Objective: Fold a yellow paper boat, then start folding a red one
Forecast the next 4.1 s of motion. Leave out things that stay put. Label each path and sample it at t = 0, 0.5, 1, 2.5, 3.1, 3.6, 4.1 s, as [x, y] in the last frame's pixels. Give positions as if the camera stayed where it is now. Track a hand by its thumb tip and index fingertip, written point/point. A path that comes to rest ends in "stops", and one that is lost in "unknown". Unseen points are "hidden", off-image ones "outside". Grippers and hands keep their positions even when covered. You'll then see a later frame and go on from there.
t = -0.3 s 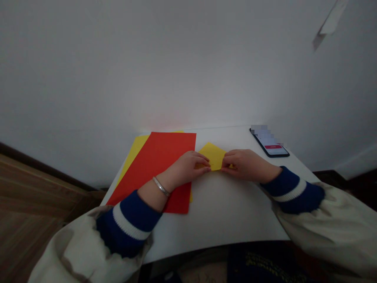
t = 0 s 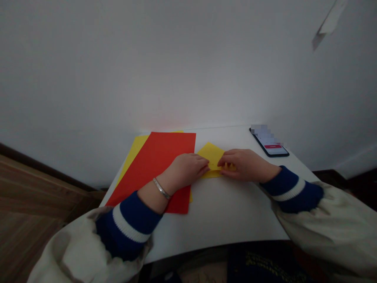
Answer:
left hand: [208, 168]/[205, 168] [207, 166]/[205, 167] [197, 167]/[194, 171] [206, 167]/[204, 164] [197, 166]/[198, 165] [192, 168]/[192, 161] [209, 165]/[210, 157]
right hand: [222, 171]/[220, 167] [223, 161]/[222, 163] [231, 166]/[233, 169] [218, 164]/[220, 162] [219, 164]/[220, 163] [219, 164]/[220, 162] [217, 164]/[216, 161]

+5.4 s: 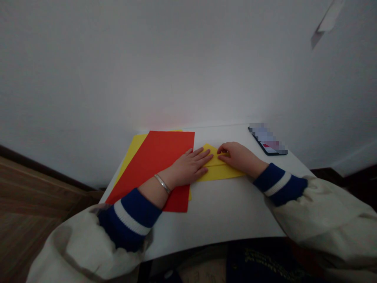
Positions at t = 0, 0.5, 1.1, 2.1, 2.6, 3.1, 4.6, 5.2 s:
folded yellow paper: [214, 164] [214, 164] [213, 159] [212, 158] [209, 159] [209, 157] [213, 160] [214, 159]
left hand: [207, 169]/[213, 156] [209, 174]/[216, 160] [206, 175]/[215, 162] [206, 171]/[215, 161] [200, 167]/[202, 166] [196, 168]/[192, 174] [209, 167]/[210, 163] [209, 168]/[211, 164]
right hand: [219, 156]/[219, 154] [224, 153]/[221, 151] [230, 151]/[226, 152] [226, 159]/[226, 162] [235, 155]/[235, 159] [230, 155]/[236, 159] [217, 159]/[221, 158] [213, 160]/[215, 140]

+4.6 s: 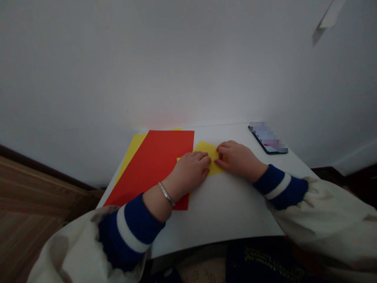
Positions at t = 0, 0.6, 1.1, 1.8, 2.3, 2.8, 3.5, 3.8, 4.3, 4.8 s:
left hand: [208, 167]/[209, 164] [209, 168]/[211, 165] [206, 171]/[208, 167] [201, 173]/[204, 169] [202, 171]/[206, 167] [208, 158]/[202, 157] [203, 161]/[202, 158] [200, 160]/[199, 155] [196, 162]/[195, 157] [186, 165]/[188, 162]
right hand: [216, 160]/[220, 159] [213, 160]/[215, 140] [220, 160]/[221, 137] [234, 157]/[226, 139] [224, 153]/[218, 150] [216, 159]/[215, 157] [217, 160]/[214, 158] stops

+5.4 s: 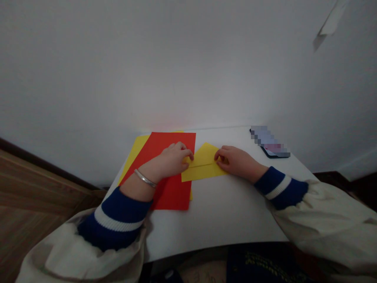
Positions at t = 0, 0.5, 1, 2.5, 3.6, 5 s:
folded yellow paper: [207, 162] [209, 162] [207, 162] [209, 145] [218, 154] [205, 165]
left hand: [186, 162]/[193, 160] [204, 168]/[206, 167] [200, 163]/[192, 166] unknown
right hand: [219, 162]/[215, 161] [217, 164]/[211, 165] [217, 172]/[215, 166] [225, 147]/[225, 147] [221, 157]/[216, 143] [220, 168]/[212, 167]

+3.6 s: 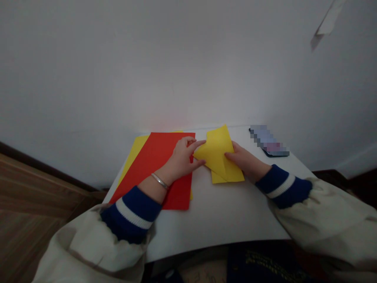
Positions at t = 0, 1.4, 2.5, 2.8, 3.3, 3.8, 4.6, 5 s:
folded yellow paper: [219, 154] [207, 165] [212, 156] [212, 156] [212, 156] [212, 156] [211, 158] [210, 158]
left hand: [204, 161]/[204, 143] [197, 160]/[207, 158] [200, 164]/[197, 165] [202, 163]/[198, 163] [202, 163]/[197, 162] [203, 164]/[198, 162] [200, 166]/[195, 163] [199, 166]/[194, 162]
right hand: [223, 157]/[217, 143] [221, 167]/[214, 166] [222, 159]/[222, 161] [221, 157]/[221, 160] [217, 162]/[220, 157] [220, 161]/[223, 156] [229, 162]/[232, 160] [233, 162]/[242, 164]

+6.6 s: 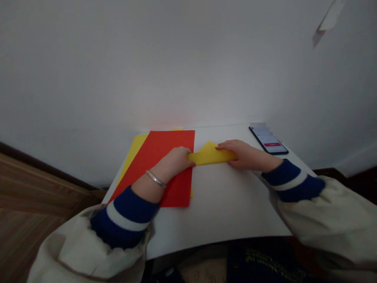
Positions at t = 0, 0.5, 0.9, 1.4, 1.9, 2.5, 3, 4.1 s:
left hand: [193, 163]/[191, 158] [196, 162]/[191, 162] [189, 165]/[182, 166] [209, 162]/[211, 162] [210, 163]/[218, 164] [211, 164]/[222, 164] [210, 169]/[210, 169] [210, 160]/[203, 157]
right hand: [231, 160]/[217, 149] [217, 159]/[214, 153] [216, 158]/[217, 155] [217, 158]/[215, 152] [216, 157]/[215, 153] [218, 154]/[215, 154] [218, 154]/[215, 153] [214, 160]/[214, 150]

